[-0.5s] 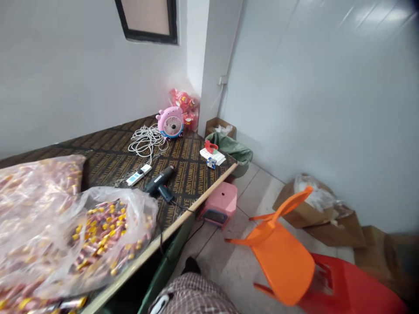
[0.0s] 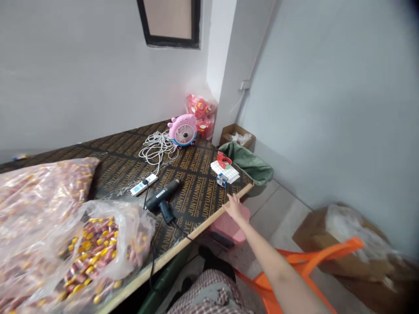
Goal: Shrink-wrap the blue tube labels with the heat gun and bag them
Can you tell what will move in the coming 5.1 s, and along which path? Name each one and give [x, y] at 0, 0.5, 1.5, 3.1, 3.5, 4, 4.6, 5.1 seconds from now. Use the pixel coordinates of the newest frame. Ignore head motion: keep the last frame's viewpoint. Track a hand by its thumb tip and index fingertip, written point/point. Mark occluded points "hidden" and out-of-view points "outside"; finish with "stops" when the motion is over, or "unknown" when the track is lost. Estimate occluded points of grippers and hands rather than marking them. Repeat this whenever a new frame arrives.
stack of blue label sleeves: [222, 181] [217, 182] outside hidden hidden outside outside outside
stack of blue label sleeves: hidden hidden [142, 307] hidden hidden outside outside outside
stack of blue label sleeves: hidden hidden [144, 287] [89, 270] stops
right hand: [224, 205]/[227, 195] [216, 183]/[217, 174] outside/[125, 300] outside/[45, 286] outside outside outside outside

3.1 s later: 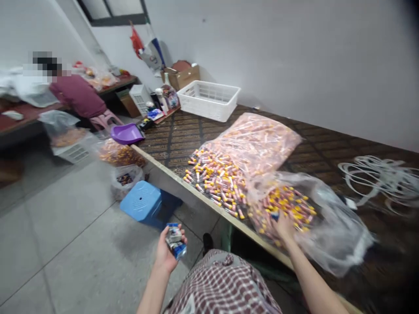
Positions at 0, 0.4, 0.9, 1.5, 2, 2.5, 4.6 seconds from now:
stack of blue label sleeves: [175, 242] [187, 197] [190, 168] [188, 163] [185, 163] hidden [180, 168]
stack of blue label sleeves: [174, 235] [190, 193] [198, 171] [196, 169] [190, 172] [210, 193] [211, 199]
left hand: [171, 228]/[178, 227] [190, 182]/[196, 185] [198, 160]/[199, 165] [190, 153]/[191, 153] [188, 156]/[189, 156] [182, 164]/[184, 165] [176, 167]/[182, 162]
right hand: [269, 212]/[276, 206] [216, 186]/[216, 178] [200, 164]/[202, 159] [200, 157]/[201, 157] [193, 165]/[195, 164] [213, 186]/[218, 186] [190, 194]/[193, 196]

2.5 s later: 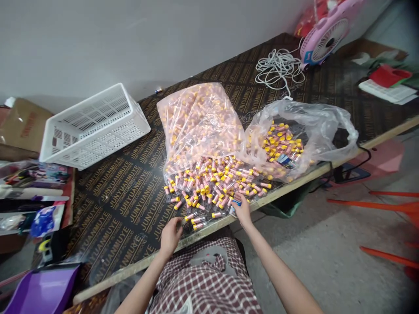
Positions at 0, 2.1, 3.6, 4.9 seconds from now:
stack of blue label sleeves: hidden [171, 231] [163, 244] [169, 243]
left hand: [180, 226]/[183, 222] [174, 232]/[172, 218] [166, 233]/[168, 227] [173, 237]/[173, 230]
right hand: [234, 201]/[235, 194] [220, 231]/[223, 227] [170, 237]/[168, 236] [279, 212]/[285, 208]

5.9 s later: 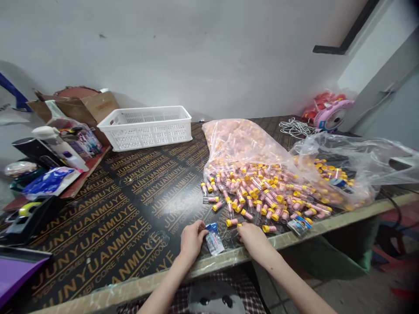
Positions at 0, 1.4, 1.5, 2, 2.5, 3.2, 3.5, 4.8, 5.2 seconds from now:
stack of blue label sleeves: [213, 239] [207, 232] stops
pink tube with yellow cap: [233, 222] [198, 236] [199, 236] [204, 246] [201, 241] [177, 222] stops
pink tube with yellow cap: hidden [226, 220] [226, 220] [226, 220] [226, 220] [233, 219] [232, 222] [224, 221] [218, 226]
blue and clear label sleeve: hidden [190, 225] [193, 226] [202, 238] [199, 236] [178, 220] stops
left hand: [206, 231]/[207, 232] [192, 219]/[193, 219] [197, 224]/[197, 221] [208, 237]/[207, 234] [203, 231]/[201, 230] [209, 232]/[206, 234] [207, 230]/[206, 234] [201, 218]/[198, 216] [194, 213]/[194, 218]
right hand: [245, 233]/[241, 237] [211, 247]/[202, 240] [212, 247]/[205, 231] [214, 260]/[208, 224] [208, 256]/[207, 219] [231, 221]/[230, 214] [232, 225]/[228, 218] [232, 232]/[229, 223] [226, 238]/[222, 227]

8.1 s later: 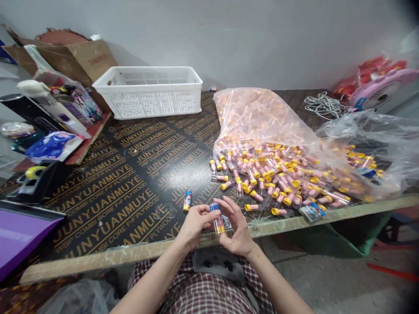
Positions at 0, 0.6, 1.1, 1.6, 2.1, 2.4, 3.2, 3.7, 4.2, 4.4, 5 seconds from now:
pink tube with yellow cap: [218, 221] [181, 202] [185, 202] stops
pink tube with yellow cap: [227, 185] [234, 190] [241, 194] [239, 204] [236, 206] [229, 209] [225, 222] [223, 222] [221, 222] [221, 221] [173, 200]
blue and clear label sleeve: [217, 215] [181, 199] [184, 200] stops
blue and clear label sleeve: hidden hidden hidden [219, 207] [213, 199] [212, 197] [223, 214] [222, 216] [220, 216] [220, 216] [173, 197]
left hand: [221, 211]/[217, 213] [189, 194]/[180, 192] [218, 211]/[216, 210] [216, 205]/[213, 204] [209, 193]/[209, 197] [205, 190]/[204, 196] [229, 216]/[229, 218] [226, 216]/[225, 216] [225, 215]/[222, 218] [223, 214]/[222, 216] [180, 194]/[170, 189]
right hand: [222, 234]/[225, 199] [230, 192]/[217, 187] [240, 195]/[234, 189] [248, 214]/[246, 206] [244, 220]/[244, 210] [238, 223]/[237, 213] [231, 235]/[224, 203] [230, 237]/[225, 203] [228, 237]/[225, 202] [227, 236]/[224, 201] [243, 208]/[243, 192]

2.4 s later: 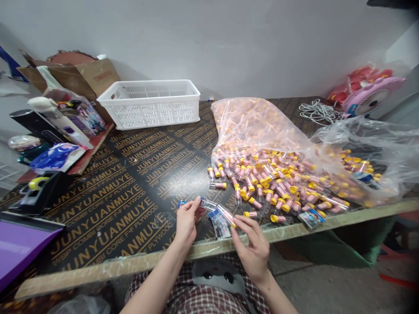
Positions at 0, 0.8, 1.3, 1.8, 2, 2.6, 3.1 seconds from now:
pink tube with yellow cap: [226, 216] [222, 230] [220, 230] [218, 230] [218, 230] [172, 208] [174, 211]
blue and clear label sleeve: [209, 205] [220, 222] [219, 224] [217, 224] [216, 224] [171, 206] [174, 208]
left hand: [202, 198]/[202, 204] [225, 224]/[226, 226] [223, 224]/[222, 224] [221, 223]/[219, 226] [220, 222]/[219, 224] [178, 202]/[169, 197] [217, 216]/[212, 214]
right hand: [235, 231]/[233, 220] [228, 244]/[220, 210] [227, 246]/[221, 210] [225, 245]/[221, 209] [224, 245]/[221, 209] [240, 215]/[239, 199] [247, 217]/[241, 209]

